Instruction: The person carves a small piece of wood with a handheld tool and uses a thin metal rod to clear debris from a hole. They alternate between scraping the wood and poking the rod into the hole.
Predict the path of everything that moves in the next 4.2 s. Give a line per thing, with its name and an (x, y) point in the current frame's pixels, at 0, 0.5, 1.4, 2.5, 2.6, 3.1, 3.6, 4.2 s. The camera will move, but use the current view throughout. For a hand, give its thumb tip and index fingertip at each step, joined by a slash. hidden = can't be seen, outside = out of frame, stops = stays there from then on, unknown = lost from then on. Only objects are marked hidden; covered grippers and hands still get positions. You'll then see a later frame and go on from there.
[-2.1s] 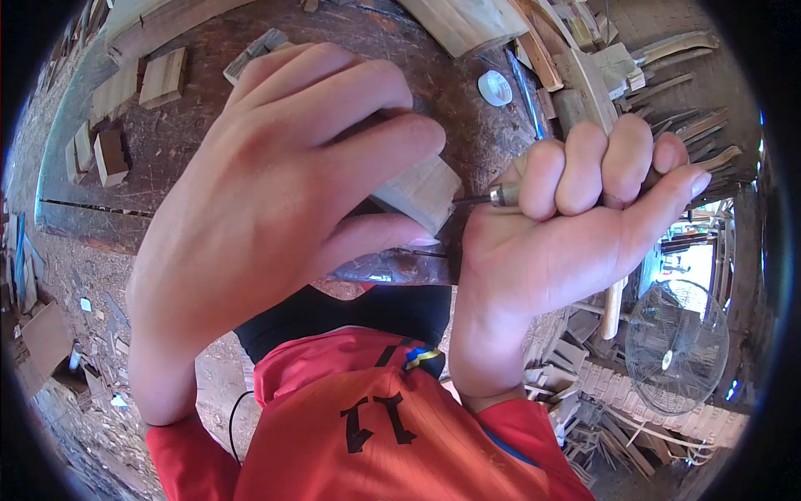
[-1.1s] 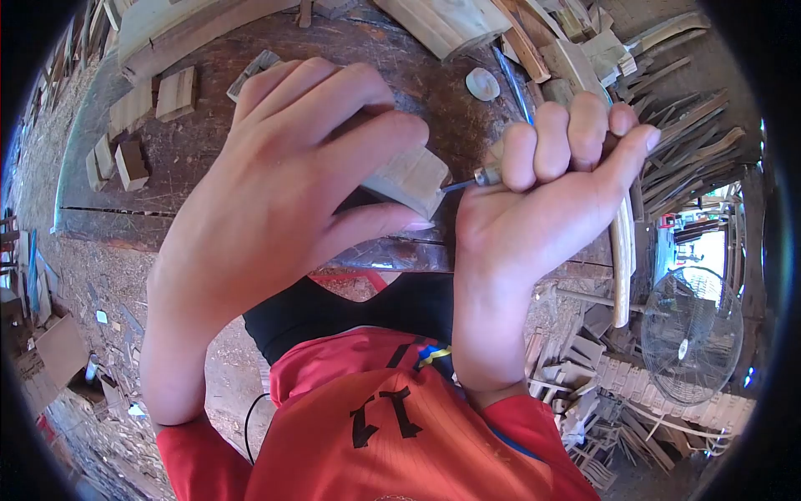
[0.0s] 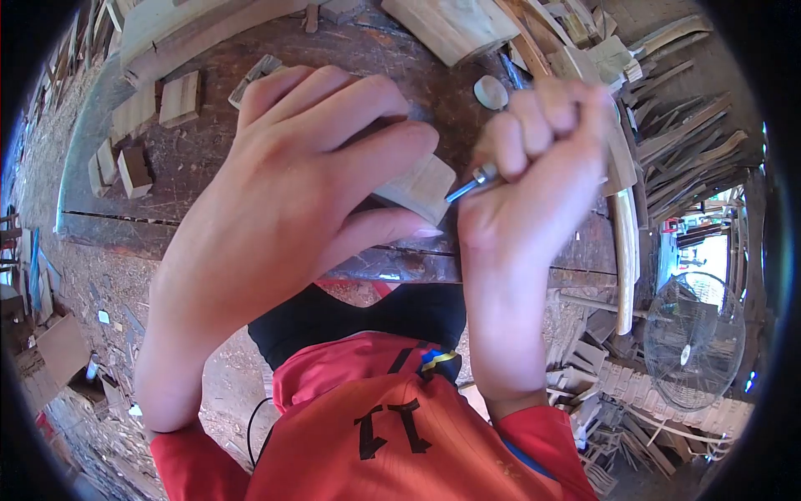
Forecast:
small wooden workpiece: (416, 187) (417, 186) (423, 176) (643, 344) stops
small carving chisel: (488, 173) (506, 192) (561, 150) (671, 343) (668, 343) (661, 342) (668, 344) (659, 346)
left hand: (403, 238)/(408, 146) (403, 234)/(410, 142) (401, 210)/(405, 146) (652, 373)/(641, 283) (661, 379)/(639, 287) (647, 372)/(643, 292) (653, 360)/(637, 288) (652, 363)/(634, 293)
right hand: (610, 88)/(577, 99) (702, 206)/(661, 182) (655, 148)/(620, 133) (732, 343)/(737, 342) (731, 348)/(731, 349) (727, 365)/(717, 365) (732, 359)/(739, 353) (728, 368)/(730, 365)

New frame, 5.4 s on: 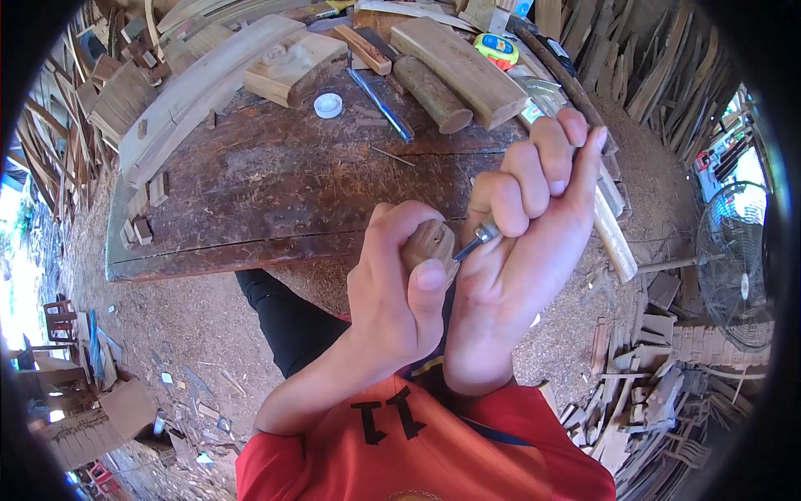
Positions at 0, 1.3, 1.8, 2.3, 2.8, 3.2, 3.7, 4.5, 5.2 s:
small wooden workpiece: (432, 248) (437, 258) (449, 266) (445, 289) (425, 284) (423, 303) (407, 291) (406, 300) (405, 294)
small carving chisel: (488, 230) (486, 236) (483, 240) (471, 256) (471, 251) (453, 265) (454, 259) (426, 259) (428, 258)
left hand: (428, 274)/(418, 207) (422, 272)/(430, 219) (434, 268)/(444, 234) (434, 254)/(442, 249) (389, 245)/(429, 241) (405, 257)/(431, 258) (368, 247)/(422, 244) (373, 240)/(418, 246) (365, 239)/(416, 235)
right hand: (607, 138)/(587, 145) (598, 126)/(587, 146) (557, 110)/(549, 120) (543, 101)/(531, 119) (613, 134)/(593, 161) (564, 101)/(547, 142) (637, 139)/(604, 177) (511, 69)/(490, 112) (570, 95)/(540, 124)

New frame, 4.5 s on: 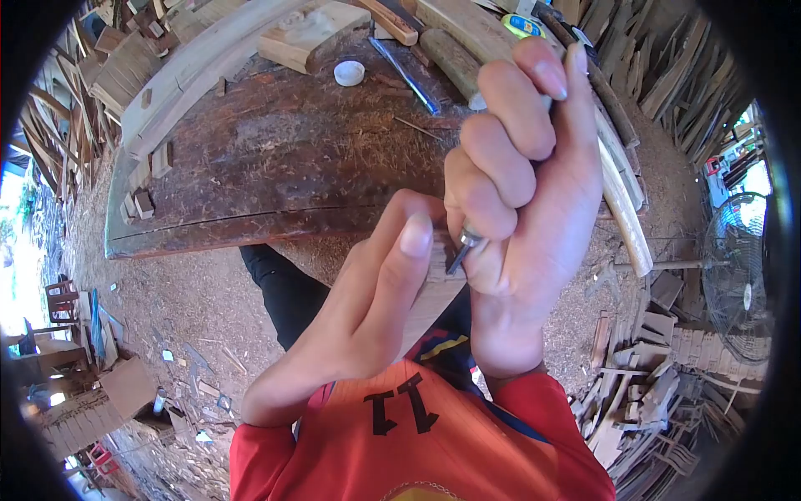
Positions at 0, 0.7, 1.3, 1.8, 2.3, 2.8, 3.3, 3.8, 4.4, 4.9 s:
small wooden workpiece: (438, 282) (437, 275) (427, 268) (404, 252) (275, 187) (337, 150) (323, 171) (326, 169) (331, 171) (335, 172)
small carving chisel: (471, 237) (477, 237) (479, 216) (665, 110) hidden hidden hidden hidden (511, 129) (511, 129)
thin metal rod: (418, 129) (418, 129) (418, 129) (418, 129) (418, 129) (403, 133) (386, 138) (361, 159) (364, 167) (364, 172)
left hand: (407, 214)/(450, 223) (400, 212)/(449, 211) (377, 205)/(430, 211) (388, 232)/(410, 195) (299, 192)/(300, 138) (358, 165)/(337, 140) (348, 200)/(325, 136) (340, 197)/(320, 137) (335, 203)/(322, 134) (336, 202)/(323, 139)
right hand: (568, 44)/(552, 83) (623, 81)/(603, 103) (642, 44)/(629, 85) (729, 114)/(665, 81) (438, 131)/(436, 109) (420, 129)/(432, 118) (406, 143)/(403, 119) (381, 163)/(371, 147) (393, 185)/(364, 160) (394, 203)/(360, 162)

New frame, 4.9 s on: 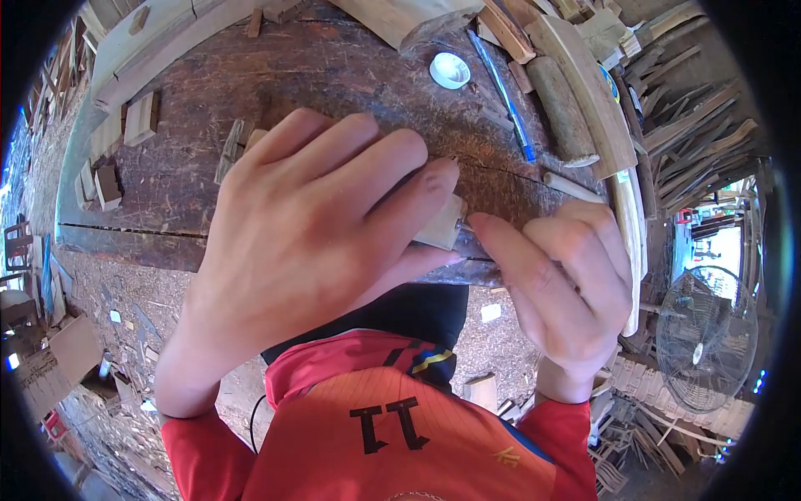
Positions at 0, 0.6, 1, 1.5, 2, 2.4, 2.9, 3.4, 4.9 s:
small wooden workpiece: (441, 223) (439, 220) (442, 224) (437, 215) (436, 215) (437, 216) (430, 212) (420, 202) (434, 217)
small carving chisel: (572, 188) (572, 188) (572, 188) (572, 188) (572, 188) (572, 188) (572, 188) (572, 188) (504, 263)
thin metal rod: (467, 225) (466, 225) (466, 225) (463, 218) (459, 210) (456, 209) (455, 204) (526, 194) (503, 170)
left hand: (426, 258)/(439, 172) (423, 258)/(437, 171) (420, 257)/(431, 176) (416, 251)/(427, 167) (421, 248)/(428, 169) (425, 249)/(430, 168) (427, 237)/(424, 168) (421, 226)/(431, 170) (419, 242)/(420, 181)
right hand: (500, 278)/(490, 230) (496, 247)/(491, 226) (494, 240)/(487, 222) (493, 232)/(483, 224) (491, 223)/(484, 221) (485, 233)/(482, 220) (487, 228)/(486, 213) (532, 219)/(539, 211) (503, 276)/(508, 249)

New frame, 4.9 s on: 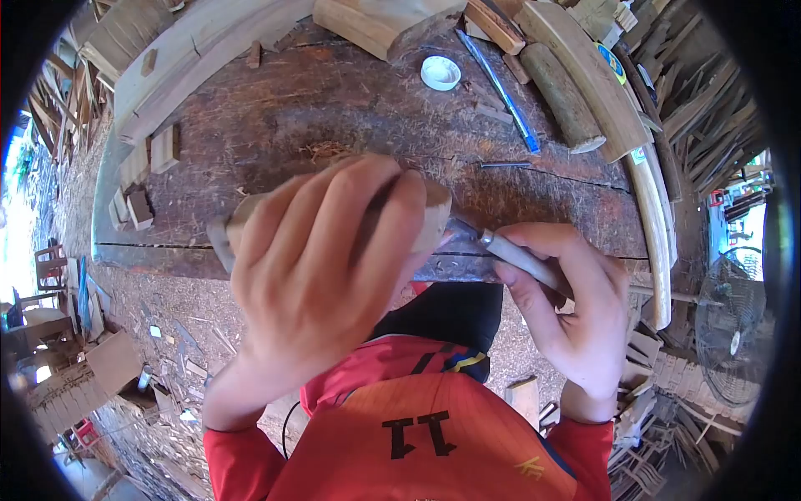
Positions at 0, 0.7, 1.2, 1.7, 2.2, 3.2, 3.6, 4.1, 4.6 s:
small wooden workpiece: (428, 215) (436, 222) (443, 217) (444, 217) (444, 220) (443, 213) (434, 206) (435, 211) (441, 214)
small carving chisel: (519, 258) (509, 252) (514, 248) (522, 244) (509, 245) (494, 253) (519, 242) (486, 245) (512, 267)
left hand: (420, 241)/(407, 182) (426, 233)/(426, 178) (424, 232)/(423, 178) (418, 229)/(419, 177) (419, 229)/(423, 178) (428, 232)/(422, 172) (428, 228)/(418, 175) (425, 230)/(425, 173) (429, 235)/(426, 178)
right hand: (508, 270)/(511, 242) (499, 277)/(496, 245) (495, 276)/(493, 238) (495, 265)/(504, 241) (495, 269)/(499, 243) (490, 273)/(489, 237) (493, 266)/(509, 232) (488, 270)/(491, 239) (479, 270)/(498, 239)

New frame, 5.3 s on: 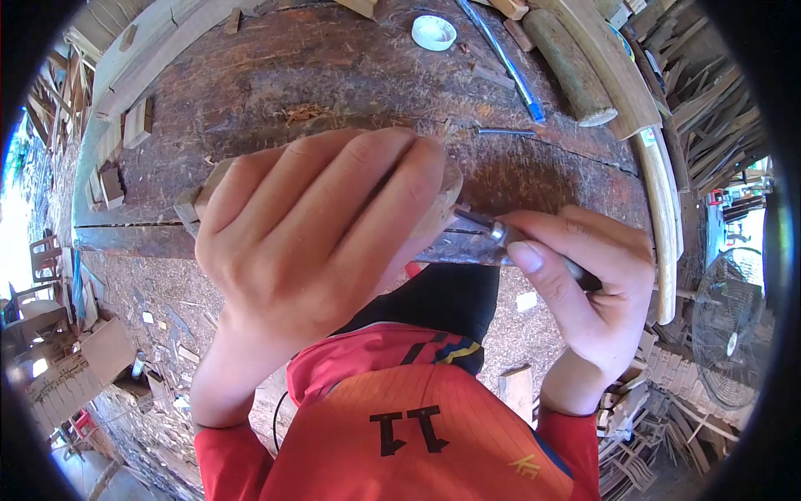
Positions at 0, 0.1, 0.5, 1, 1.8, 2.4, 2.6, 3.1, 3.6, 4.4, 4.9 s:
small wooden workpiece: (444, 194) (446, 195) (449, 192) (450, 193) (449, 190) (440, 193) (438, 188) (437, 187) (436, 181) (432, 184) (425, 192)
small carving chisel: (516, 239) (512, 240) (508, 244) (500, 248) (489, 256) (479, 251) (474, 248) (474, 241) (476, 231) (496, 247) (525, 221)
left hand: (419, 212)/(424, 145) (414, 213)/(422, 149) (404, 218)/(421, 151) (397, 223)/(426, 151) (402, 224)/(422, 153) (419, 219)/(425, 140) (411, 214)/(423, 139) (417, 205)/(430, 135) stops
right hand: (512, 256)/(515, 219) (509, 263)/(512, 221) (502, 268)/(506, 222) (501, 277)/(509, 230) (500, 284)/(503, 244) (477, 270)/(488, 235) (468, 267)/(485, 232) (469, 260)/(480, 231) (468, 257)/(471, 228) (505, 241)/(466, 241) (535, 238)/(535, 222)

